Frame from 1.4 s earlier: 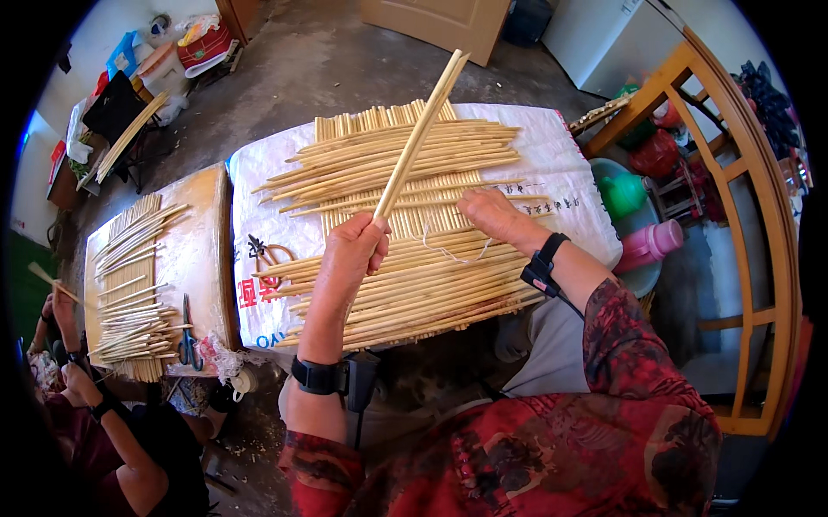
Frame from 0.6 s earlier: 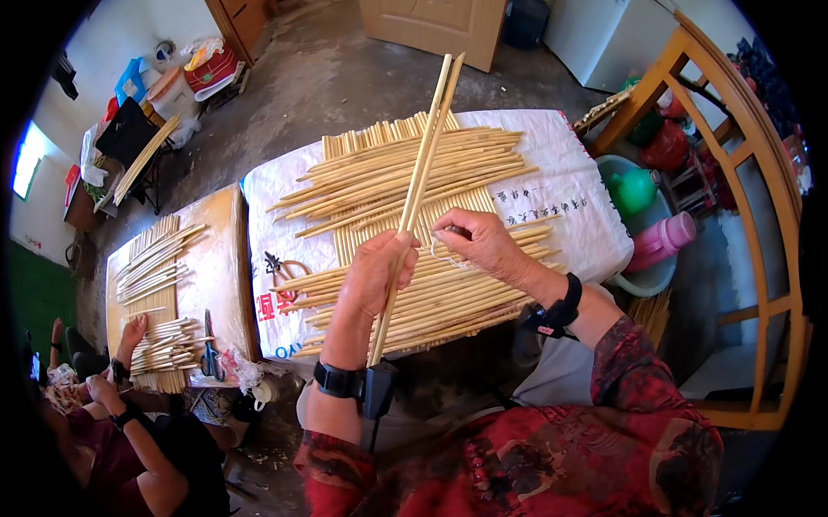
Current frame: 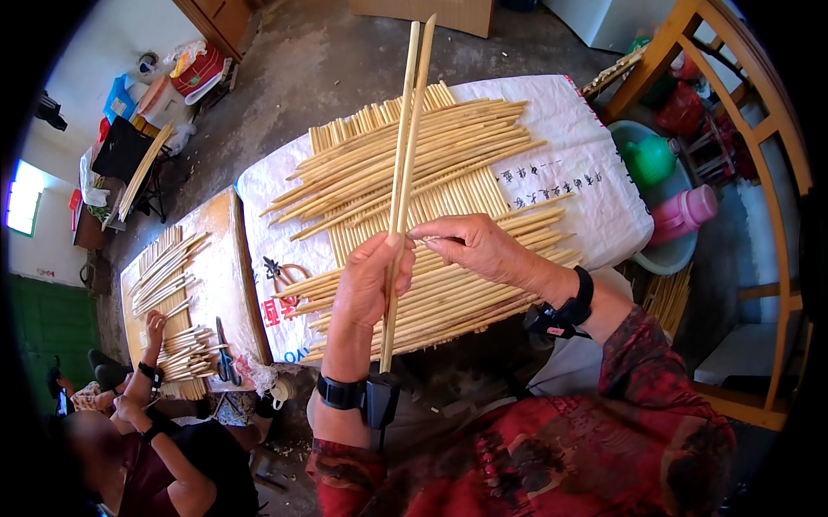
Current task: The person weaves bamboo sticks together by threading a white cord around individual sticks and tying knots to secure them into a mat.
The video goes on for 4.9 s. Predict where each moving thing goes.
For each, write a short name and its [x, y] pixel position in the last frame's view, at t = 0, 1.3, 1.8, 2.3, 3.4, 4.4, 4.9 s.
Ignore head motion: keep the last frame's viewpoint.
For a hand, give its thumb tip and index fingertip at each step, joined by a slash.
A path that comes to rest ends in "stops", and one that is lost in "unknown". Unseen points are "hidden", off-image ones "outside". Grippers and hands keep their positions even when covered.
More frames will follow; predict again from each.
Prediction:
pair of bamboo sticks: [397, 222] [419, 228] [421, 234] [426, 242] [439, 251] [441, 250] [442, 239]
white cord: [422, 242] [437, 248] [446, 255] [449, 259] [444, 253] [451, 252] [450, 239]
left hand: [394, 233]/[410, 244] [412, 243]/[426, 255] [416, 250]/[430, 262] [422, 255]/[434, 267] [436, 265]/[431, 273] [446, 253]/[439, 263] [446, 249]/[438, 256]
right hand: [435, 247]/[417, 233] [448, 248]/[440, 242] [462, 260]/[453, 258] [464, 264]/[456, 259] [454, 255]/[442, 250] [456, 234]/[456, 248] [449, 221]/[451, 236]

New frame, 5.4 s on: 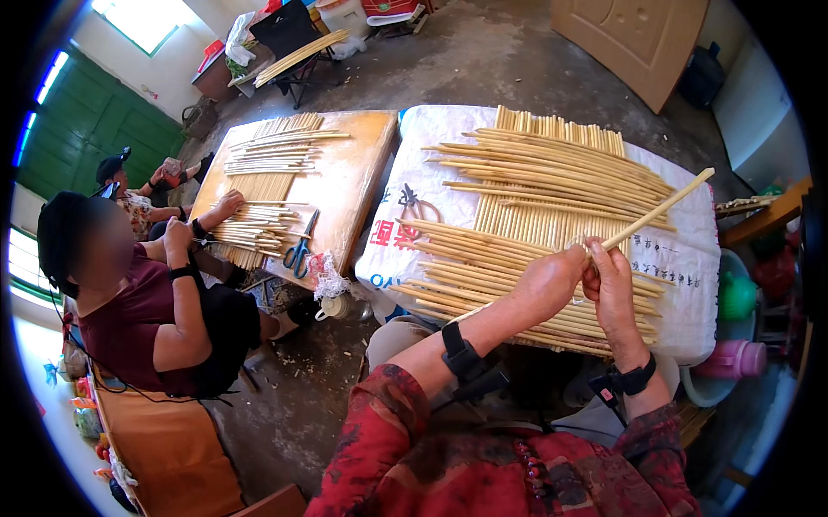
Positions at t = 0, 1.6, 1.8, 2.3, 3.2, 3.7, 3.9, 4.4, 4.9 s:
pair of bamboo sticks: [589, 256] [571, 239] [580, 243] [587, 235] [568, 263] [551, 238] [563, 233] [546, 238] [544, 242]
white cord: [586, 249] [576, 272] [586, 239] [594, 222] [650, 209] [640, 201] [602, 217] [584, 215] [582, 207]
left hand: [586, 264]/[577, 266] [582, 243]/[572, 246] [586, 253]/[577, 253] [591, 237]/[583, 236] [592, 263]/[580, 265] [560, 238]/[550, 240] [571, 236]/[557, 237] [554, 237]/[543, 237] [546, 241]/[536, 241]
right hand: [599, 243]/[588, 246] [589, 219]/[596, 225] [593, 231]/[601, 234] [600, 209]/[606, 216] [676, 159]/[663, 170] [651, 134]/[644, 128] [587, 231]/[589, 220] [583, 214]/[583, 216] [589, 191]/[589, 195]

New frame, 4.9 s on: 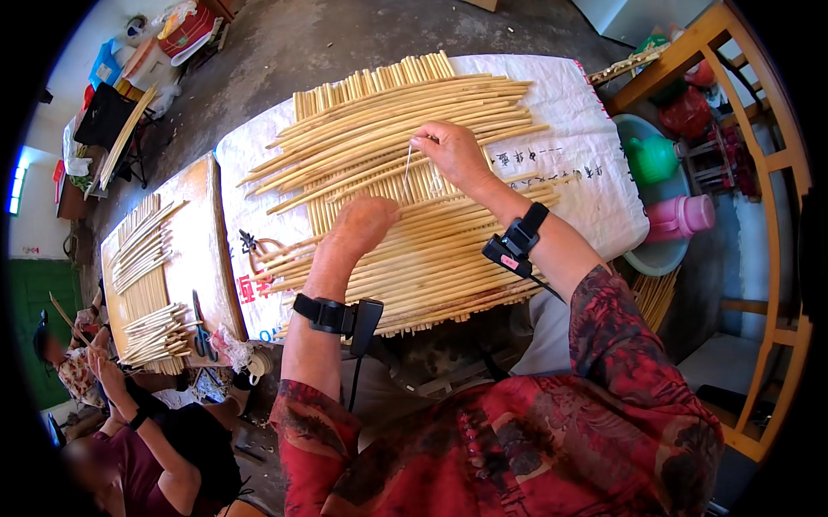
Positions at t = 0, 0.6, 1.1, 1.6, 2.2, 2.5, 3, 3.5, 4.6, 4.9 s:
white cord: [408, 168] [410, 164] [394, 169] [398, 164] [488, 182] [491, 183] [487, 195] [503, 214] stops
left hand: [397, 213]/[387, 216] [400, 212]/[403, 195] [436, 236]/[415, 203] unknown
right hand: [415, 141]/[419, 143] [418, 142]/[421, 142] [393, 144]/[396, 145] [395, 146]/[398, 145] [498, 169]/[500, 167] [500, 176]/[500, 177] [488, 192]/[488, 191] [552, 117]/[551, 117] [471, 182]/[472, 185] [480, 178]/[476, 176]

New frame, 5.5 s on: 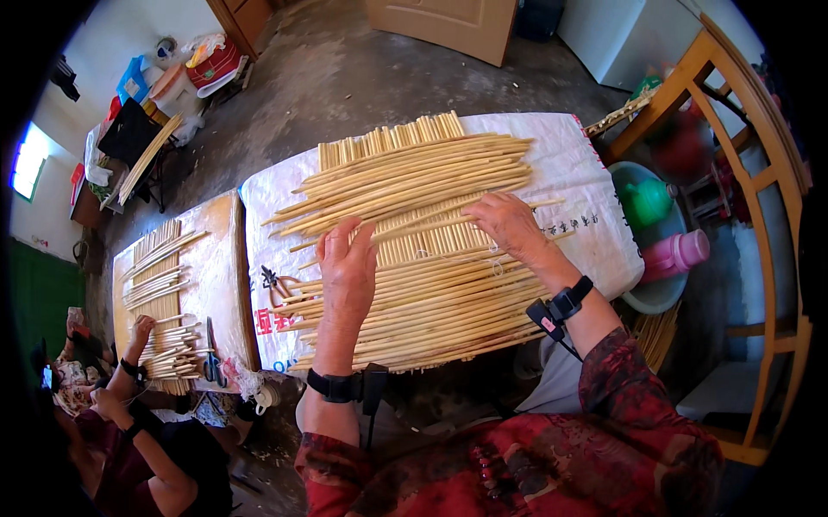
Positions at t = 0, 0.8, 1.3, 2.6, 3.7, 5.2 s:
two bamboo sticks, one bent: [417, 226] [390, 260] [390, 264] [430, 272] [440, 247] [377, 473]
thin bamboo stick: hidden hidden [425, 201] [596, 211] [666, 284] hidden
left hand: [369, 242]/[371, 231] [375, 253]/[391, 256] [390, 254]/[403, 256] [397, 261]/[408, 261] [380, 238]/[397, 235] [433, 488]/[430, 461]
right hand: [477, 222]/[472, 215] [451, 201]/[448, 201] [445, 200]/[445, 200] [600, 226]/[598, 215] [657, 318]/[661, 314] [480, 432]/[453, 444]

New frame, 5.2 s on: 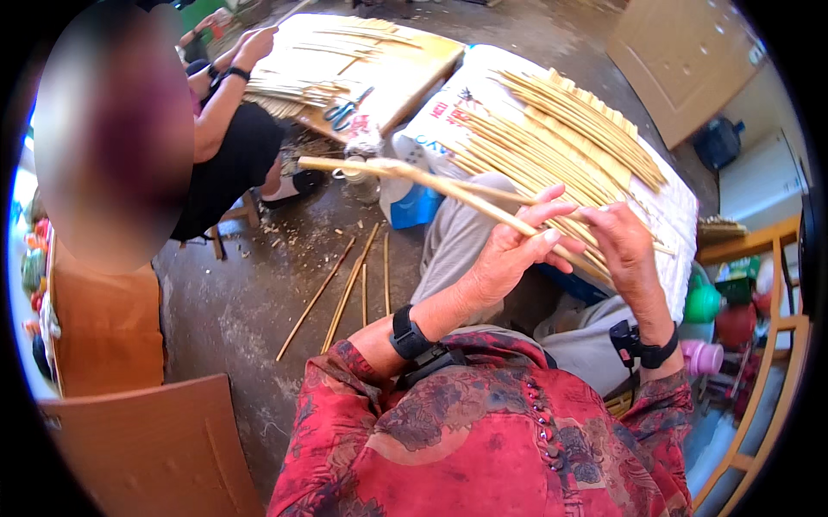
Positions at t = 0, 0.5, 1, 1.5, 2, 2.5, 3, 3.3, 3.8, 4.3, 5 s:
two bamboo sticks, one bent: [498, 207] [395, 207] [315, 327] [346, 303] hidden hidden hidden hidden hidden hidden hidden
thick bamboo stick: hidden hidden hidden hidden hidden hidden [570, 145] [576, 142] [579, 127] [569, 116] [570, 112]
left hand: [554, 232]/[571, 205] [446, 210]/[462, 180] [310, 314]/[311, 315] [339, 312]/[347, 312] [459, 100]/[465, 103] [587, 180]/[587, 190] [589, 183]/[586, 194] [584, 175]/[582, 184] [575, 133]/[576, 138] [561, 102]/[566, 105] [545, 89]/[550, 93]
right hand: [597, 230]/[588, 210] [552, 221]/[541, 201] [604, 211]/[605, 201] [600, 233]/[602, 223] [626, 192]/[628, 188] [601, 159]/[601, 154] [593, 162]/[593, 157] [601, 157]/[601, 155] [598, 146]/[597, 141] [605, 132]/[606, 130] [603, 174]/[603, 173]

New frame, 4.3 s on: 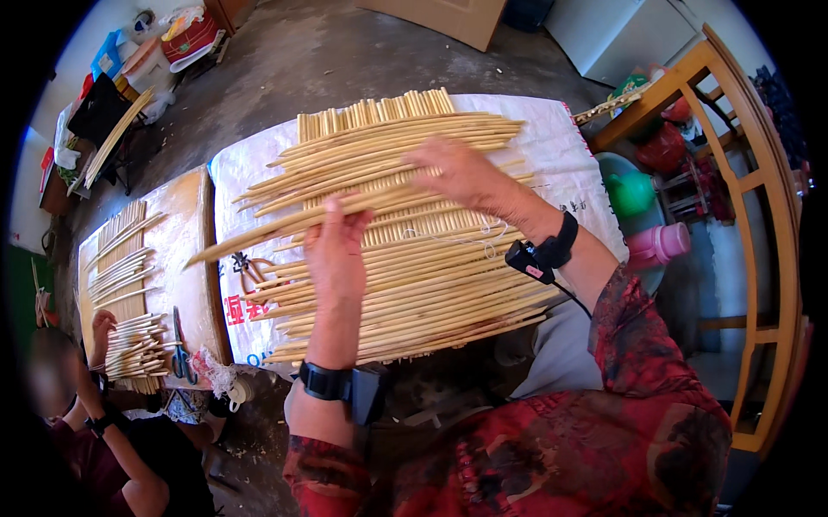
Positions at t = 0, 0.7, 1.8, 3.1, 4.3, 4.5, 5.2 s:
thick bamboo stick: [356, 206] [353, 195] [370, 222] [391, 210] [397, 198] [391, 197] [413, 203]
slender bamboo stick: hidden [419, 196] [368, 208] [390, 201] [575, 112] [475, 178] [469, 189]
left hand: [330, 201]/[340, 192] [299, 205]/[310, 193] [361, 210]/[368, 196] [358, 214]/[365, 194] [362, 200]/[369, 178] [349, 205]/[354, 182] [329, 218]/[338, 205]
right hand: [416, 180]/[415, 167] [448, 193]/[446, 191] [445, 229]/[436, 196] [471, 218]/[471, 199] [591, 111]/[568, 103] [535, 161]/[516, 166] [509, 175]/[496, 173]

